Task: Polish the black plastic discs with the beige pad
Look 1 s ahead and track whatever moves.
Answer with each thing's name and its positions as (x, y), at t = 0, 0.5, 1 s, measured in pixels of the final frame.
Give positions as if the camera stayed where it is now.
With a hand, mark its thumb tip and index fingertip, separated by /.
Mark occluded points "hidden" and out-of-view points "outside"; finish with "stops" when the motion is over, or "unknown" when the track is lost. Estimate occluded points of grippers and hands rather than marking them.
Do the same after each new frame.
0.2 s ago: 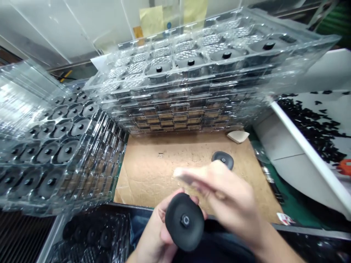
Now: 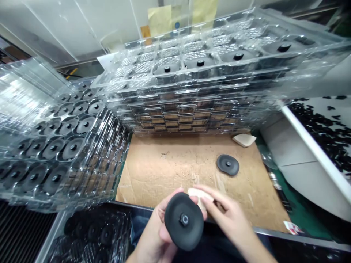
black plastic disc: (184, 221) (182, 214) (173, 201)
beige polishing pad: (200, 195) (196, 194) (196, 207)
left hand: (174, 233)/(184, 192) (179, 213)/(181, 190) (157, 202)/(169, 186)
right hand: (203, 193)/(196, 187) (210, 207)/(190, 195) (201, 196)/(194, 193)

